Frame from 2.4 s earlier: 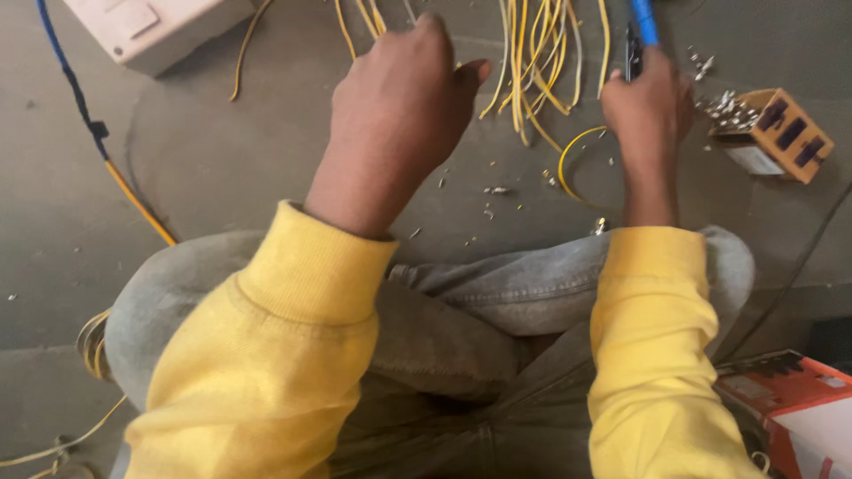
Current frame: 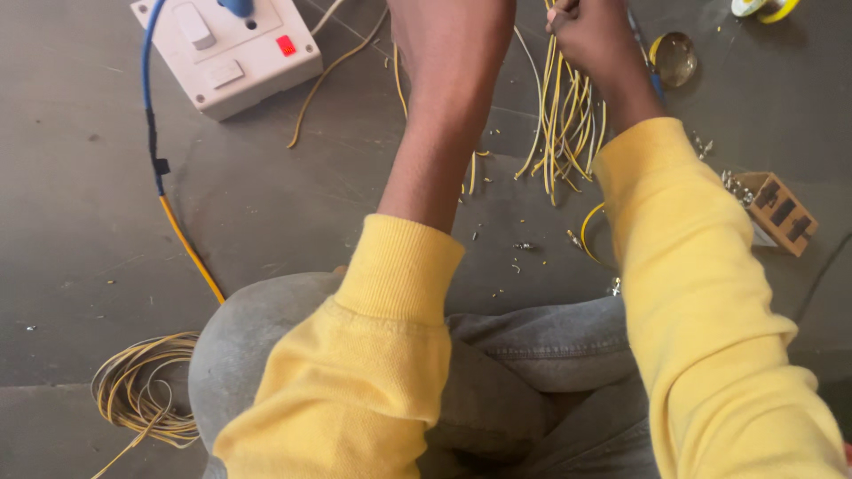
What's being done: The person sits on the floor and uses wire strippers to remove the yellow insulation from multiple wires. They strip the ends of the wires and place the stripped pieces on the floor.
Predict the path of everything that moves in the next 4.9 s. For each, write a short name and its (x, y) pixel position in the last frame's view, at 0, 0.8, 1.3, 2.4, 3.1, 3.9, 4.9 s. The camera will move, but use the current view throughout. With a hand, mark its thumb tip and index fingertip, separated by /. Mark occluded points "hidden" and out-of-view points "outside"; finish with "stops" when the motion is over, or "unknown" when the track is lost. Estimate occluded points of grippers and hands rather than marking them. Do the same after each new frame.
wire stripper with red and blue handles: hidden hidden hidden (563, 51) (583, 115) (581, 116) outside
small bunch of yellow wires: hidden (573, 57) (653, 142) (617, 129) (602, 182) (592, 189) (581, 133)
left hand: outside outside outside (600, 54)/(576, 64) (599, 138)/(578, 134) (598, 137)/(574, 143) outside
right hand: (551, 18)/(559, 25) (570, 3)/(580, 2) (651, 58)/(687, 16) (639, 44)/(667, 22) (619, 114)/(619, 95) (619, 103)/(592, 98) (598, 61)/(596, 52)

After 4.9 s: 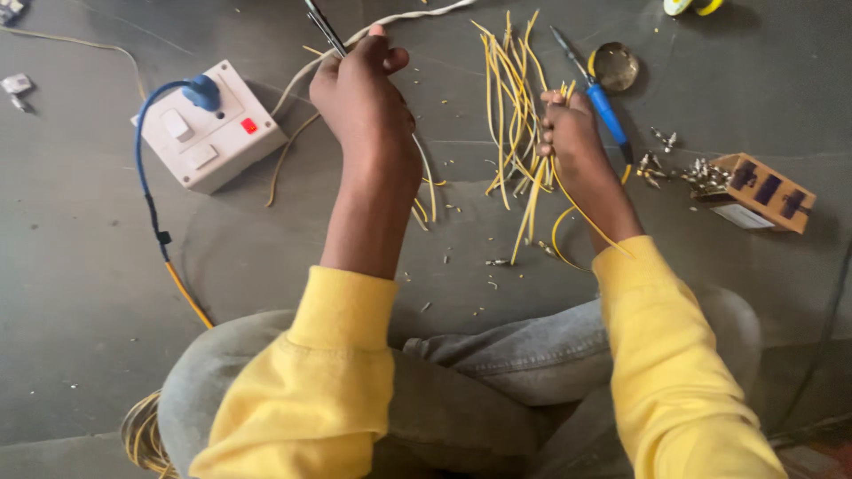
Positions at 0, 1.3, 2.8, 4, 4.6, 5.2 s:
wire stripper with red and blue handles: (328, 32) (463, 128) (467, 147) (314, 37) hidden hidden
large bundle of cut yellow wires: (514, 106) (514, 106) (518, 111) (516, 109) (571, 113) (564, 62)
small bunch of yellow wires: (550, 170) (542, 142) hidden hidden hidden hidden
left hand: (376, 37)/(380, 43) (498, 120)/(490, 156) (493, 170)/(483, 172) (363, 17)/(367, 31) (328, 26)/(357, 38) (306, 23)/(311, 60)
right hand: (550, 105)/(546, 98) (534, 27)/(544, 38) (523, 119)/(517, 117) (508, 92)/(526, 68) (563, 81)/(560, 74) (502, 50)/(512, 43)

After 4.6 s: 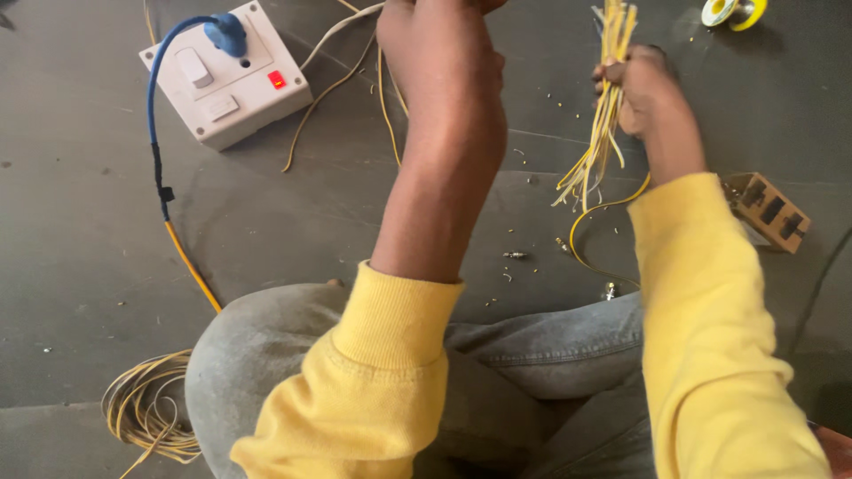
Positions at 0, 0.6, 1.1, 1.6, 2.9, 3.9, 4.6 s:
wire stripper with red and blue handles: hidden hidden outside hidden hidden (455, 45) (487, 121)
large bundle of cut yellow wires: (607, 101) (621, 45) (504, 45) (649, 27) (555, 8) (630, 132) (755, 148)
left hand: outside outside/(422, 3) outside outside outside (529, 46)/(502, 46) (503, 144)/(504, 142)
right hand: (607, 66)/(604, 58) (558, 23)/(568, 17) (490, 21)/(494, 27) (539, 5)/outside outside (651, 67)/(630, 87) (692, 83)/(668, 107)

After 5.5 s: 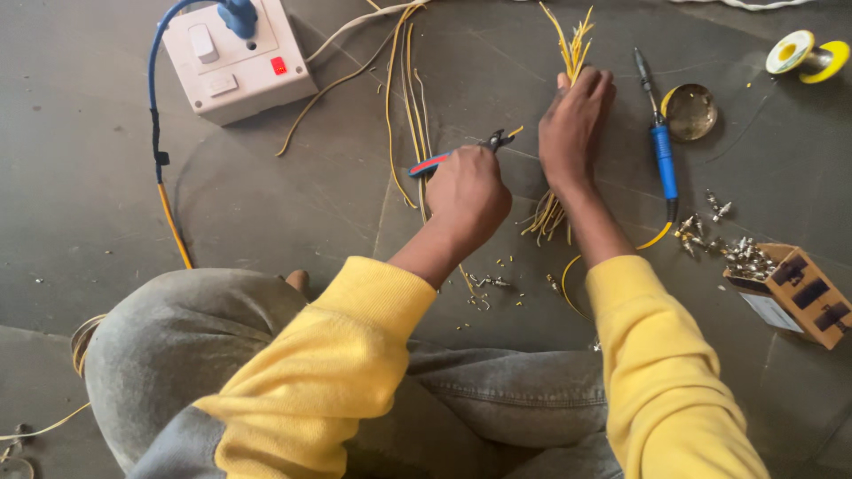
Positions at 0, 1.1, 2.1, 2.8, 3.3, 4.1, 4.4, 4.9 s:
wire stripper with red and blue handles: (466, 152) (533, 142) (570, 191) (700, 208) (504, 213) (525, 209) (535, 221) (541, 220)
large bundle of cut yellow wires: (564, 128) (633, 241) stops
single yellow wire piece: (461, 263) (580, 185) (563, 205) (524, 165) (448, 10) (529, 96) (536, 76) (545, 67)
left hand: (483, 182)/(486, 180) (575, 185)/(546, 199) (548, 236)/(539, 240) (541, 245)/(530, 231) (484, 91)/(453, 90) (528, 168)/(531, 161) (536, 186)/(547, 172) (548, 187)/(560, 168)
right hand: (559, 82)/(579, 76) (601, 205)/(583, 193) (566, 215)/(564, 216) (712, 233)/(676, 221) (504, 220)/(515, 211) (503, 207)/(524, 216) (515, 216)/(535, 222) (520, 211)/(539, 218)

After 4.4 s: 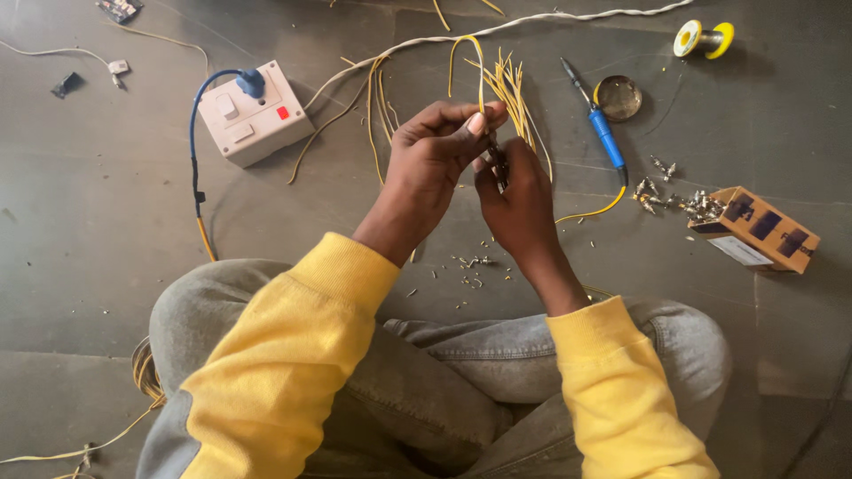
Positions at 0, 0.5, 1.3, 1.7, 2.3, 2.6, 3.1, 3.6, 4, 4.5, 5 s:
wire stripper with red and blue handles: (497, 162) (499, 160) (504, 155) (504, 155) (505, 160) (505, 164) (506, 161) (508, 161) (511, 163) (512, 157) (565, 144)
single yellow wire piece: (479, 61) (484, 52) (478, 49) (482, 52) (441, 63) (447, 41) (452, 61) (446, 48) (446, 65) (441, 67) (449, 73)
left hand: (474, 119)/(482, 109) (480, 115)/(490, 103) (481, 112)/(491, 102) (479, 115)/(490, 106) (477, 101)/(487, 107) (486, 106)/(492, 115) (480, 105)/(489, 113) (486, 111)/(489, 118) (484, 111)/(495, 120) (483, 107)/(494, 111) (493, 120)/(496, 123)
right hand: (480, 162)/(497, 164) (481, 156)/(498, 159) (486, 148)/(506, 162) (489, 150)/(509, 161) (483, 156)/(504, 162) (482, 154)/(497, 152) (483, 155)/(500, 156) (485, 156)/(503, 159) (489, 156)/(505, 158) (493, 154)/(509, 156) (532, 136)/(524, 137)

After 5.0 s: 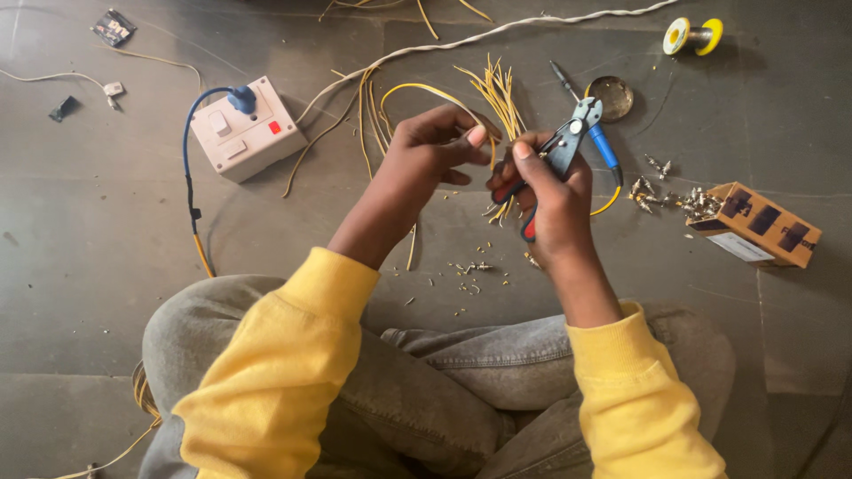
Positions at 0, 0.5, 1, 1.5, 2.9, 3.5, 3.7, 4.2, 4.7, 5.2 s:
wire stripper with red and blue handles: (555, 154) (554, 156) (516, 174) (510, 171) (513, 156) (520, 174) (517, 172) (519, 167) (527, 164) (526, 164)
single yellow wire piece: (437, 90) (496, 168) (498, 163) (494, 163) (485, 143) (502, 165) (503, 165) (487, 163) (493, 129) (501, 141)
left hand: (482, 135)/(486, 137) (498, 173)/(497, 163) (495, 167)/(494, 166) (488, 173)/(488, 170) (507, 163)/(471, 151) (491, 160)/(491, 156) (492, 159)/(491, 156) (519, 166)/(481, 157) (493, 139)/(485, 124) (496, 147)/(504, 137)
right hand: (522, 148)/(514, 149) (515, 157)/(516, 157) (498, 174)/(505, 164) (497, 181)/(501, 151) (496, 164)/(499, 163) (500, 172)/(508, 163) (501, 171)/(517, 169) (508, 167)/(530, 169) (509, 158)/(531, 162) (502, 159)/(523, 166)

